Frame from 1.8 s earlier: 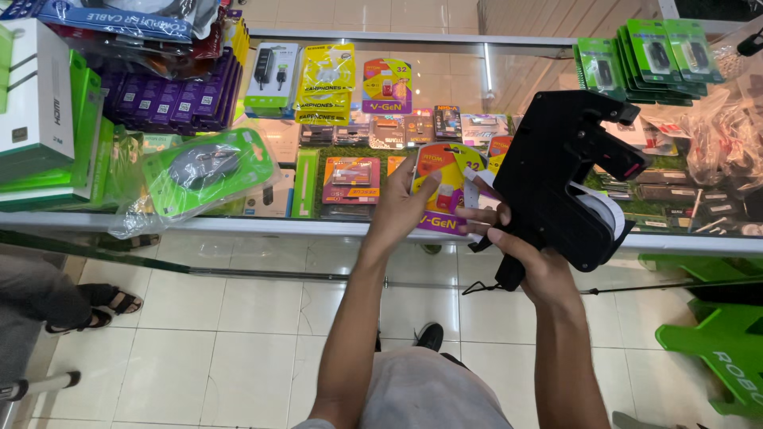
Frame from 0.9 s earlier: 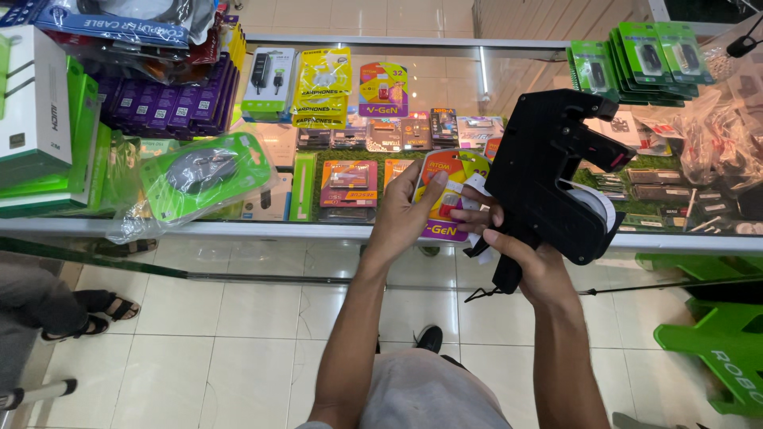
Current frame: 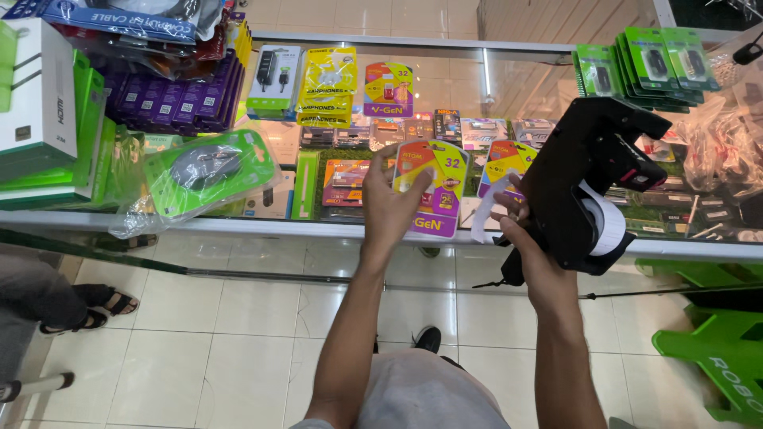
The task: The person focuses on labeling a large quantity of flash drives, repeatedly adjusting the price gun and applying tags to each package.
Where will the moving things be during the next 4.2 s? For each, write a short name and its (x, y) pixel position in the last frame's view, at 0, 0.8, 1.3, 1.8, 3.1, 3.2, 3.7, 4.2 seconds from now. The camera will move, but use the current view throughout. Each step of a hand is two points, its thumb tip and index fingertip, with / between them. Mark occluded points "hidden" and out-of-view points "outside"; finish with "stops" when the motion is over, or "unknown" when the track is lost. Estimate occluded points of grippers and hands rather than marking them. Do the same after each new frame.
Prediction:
black price label gun: (582, 185) (555, 178) (611, 164) (524, 170) (471, 226) (472, 226) (470, 229) (469, 231)
V-GeN 32GB flash drive pack: (429, 188) (399, 78) (395, 90) stops
V-GeN 64GB flash drive pack: (508, 169) (508, 169) (525, 173) (436, 183) (424, 180) stops
left hand: (435, 176)/(407, 150) (420, 91)/(384, 54) (527, 202)/(520, 184) (453, 185)/(451, 162) (458, 195)/(458, 139) (458, 195)/(457, 137) (455, 202)/(457, 138) (458, 206)/(459, 135)
right hand: (500, 216)/(508, 209) (497, 213)/(497, 181) (541, 192)/(563, 166) (480, 207)/(488, 189) (498, 193)/(503, 182) (500, 195)/(503, 183) (500, 199)/(505, 189) (505, 202)/(510, 192)

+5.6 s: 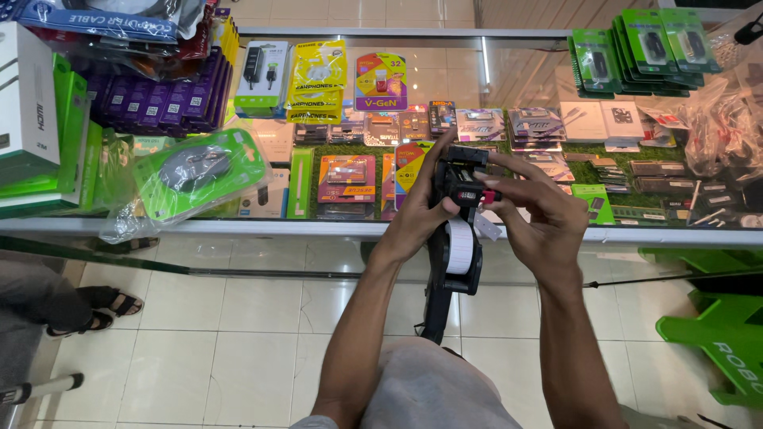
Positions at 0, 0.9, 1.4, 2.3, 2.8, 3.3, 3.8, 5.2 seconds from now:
black price label gun: (457, 226) (457, 233) (454, 237) (457, 239) (457, 240) (454, 241) (450, 241) (450, 250)
left hand: (446, 204)/(448, 126) (442, 213)/(447, 129) (441, 217)/(448, 134) (446, 219)/(450, 134) (446, 220)/(446, 130) (440, 222)/(442, 132) (438, 223)/(442, 131) (441, 234)/(445, 137)
right hand: (488, 197)/(491, 182) (492, 203)/(495, 191) (492, 206)/(496, 195) (490, 211)/(496, 196) (492, 217)/(497, 198) (480, 213)/(490, 195) (481, 213)/(490, 201) (488, 231)/(492, 210)

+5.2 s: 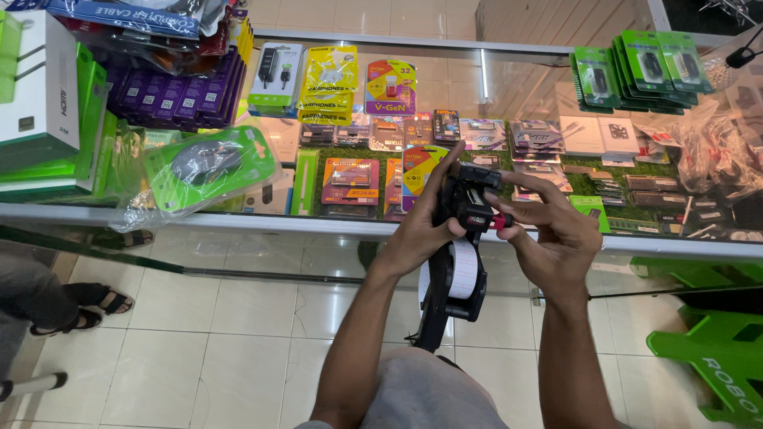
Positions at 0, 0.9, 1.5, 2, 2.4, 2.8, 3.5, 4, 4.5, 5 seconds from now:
black price label gun: (460, 247) (460, 243) (459, 240) (460, 240) (463, 236) (469, 235) (472, 240) (472, 246) (470, 245) (470, 222)
left hand: (454, 229)/(458, 139) (454, 224)/(453, 134) (451, 222)/(450, 133) (453, 223)/(455, 134) (457, 214)/(457, 135) (461, 213)/(458, 132) (463, 222)/(461, 136) (466, 232)/(463, 137) (461, 229)/(459, 135) (461, 206)/(438, 122)
right hand: (498, 228)/(502, 209) (497, 223)/(505, 206) (498, 221)/(501, 207) (502, 218)/(505, 206) (502, 213)/(511, 204) (504, 216)/(515, 191) (505, 215)/(517, 202) (511, 226)/(520, 212) (504, 222)/(516, 208) (556, 248)/(505, 170)

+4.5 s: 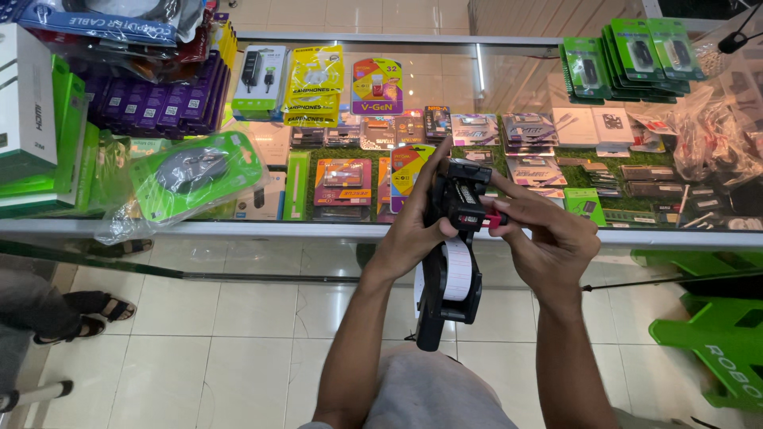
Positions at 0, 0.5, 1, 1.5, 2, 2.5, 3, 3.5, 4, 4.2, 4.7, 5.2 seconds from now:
black price label gun: (453, 247) (452, 223) (455, 200) (459, 201) (478, 200) (494, 190) (505, 190) (533, 179) (565, 172) (591, 173) (545, 168) (547, 177)
V-GeN 64GB flash drive pack: (409, 175) (409, 175) (409, 175) (409, 175) (409, 175) (409, 175) (409, 175) (409, 175) (409, 175) (408, 168) (426, 173) (433, 191)
left hand: (441, 232)/(440, 134) (440, 208)/(418, 121) (457, 204)/(367, 142) (460, 209)/(380, 147) (429, 181)/(386, 144) (434, 156)/(435, 137) (421, 148)/(425, 143) (450, 232)/(441, 134) (448, 181)/(410, 137) (447, 194)/(389, 150) (439, 200)/(421, 135) (439, 181)/(451, 152)
right hand: (487, 222)/(498, 207) (535, 249)/(485, 169) (429, 239)/(435, 235) (437, 232)/(442, 243) (434, 242)/(440, 262) (461, 244)/(455, 256) (467, 241)/(464, 251) (460, 222)/(473, 223) (482, 202)/(500, 204) (502, 196)/(519, 203) (479, 214)/(495, 211) (482, 227)/(497, 218)

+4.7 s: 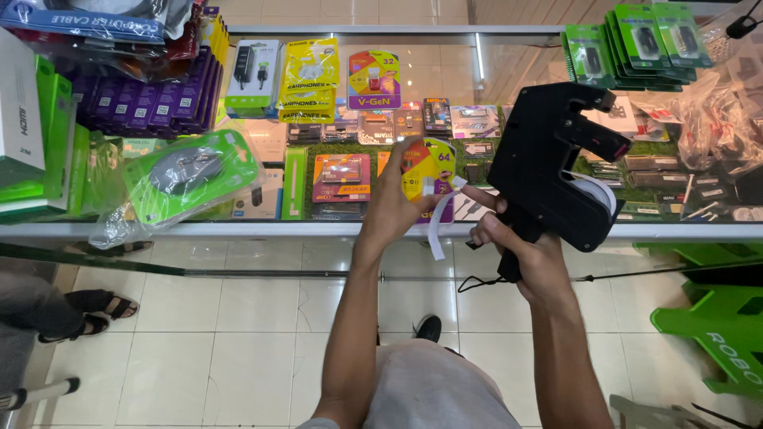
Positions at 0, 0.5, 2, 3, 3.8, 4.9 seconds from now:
black price label gun: (551, 167) (552, 177) (529, 164) (530, 113) (487, 110) (494, 148)
V-GeN 64GB flash drive pack: (428, 179) (436, 205) (441, 170) (429, 79) (420, 84) (420, 84)
left hand: (441, 199)/(421, 133) (441, 182)/(454, 151) (457, 158)/(431, 129) (460, 99)/(435, 72) (460, 69)/(455, 88) (489, 156)/(465, 130)
right hand: (483, 215)/(500, 211) (486, 228)/(501, 219) (465, 201)/(477, 198) (470, 151)/(473, 138) (462, 155)/(465, 156) (493, 201)/(523, 179)

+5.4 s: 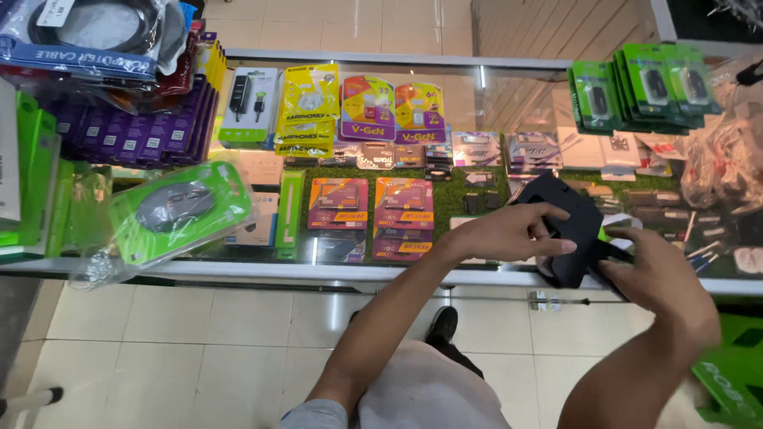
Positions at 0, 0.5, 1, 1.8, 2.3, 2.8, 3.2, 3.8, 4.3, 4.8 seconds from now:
black price label gun: (565, 226) (600, 230) (600, 230) (600, 230) (600, 230) (600, 230) (600, 230) (600, 230) (597, 230) (655, 219)
V-GeN 64GB flash drive pack: (420, 114) (420, 114) (420, 114) (420, 114) (420, 114) (433, 114) (434, 99) (441, 95) stops
bunch of green flash drive packs: (641, 91) (669, 89) (645, 94) (540, 132) (519, 137) (554, 138) (554, 138) (554, 138) (590, 131) (579, 125)
left hand: (572, 247)/(569, 218) (631, 109)/(630, 62) (591, 119)/(589, 78) (507, 151)/(487, 111) (509, 168)/(492, 129) (391, 138)/(405, 104) (390, 131)/(404, 96) (424, 140)/(420, 94) (536, 119)/(462, 104) (522, 137)/(471, 109)
right hand: (606, 265)/(605, 236) (679, 86)/(724, 68) (646, 95)/(673, 74) (536, 136)/(554, 98) (532, 138)/(542, 96) (441, 157)/(432, 122) (438, 131)/(425, 113) (503, 111)/(527, 81) (551, 243)/(601, 188) (619, 115)/(642, 105)

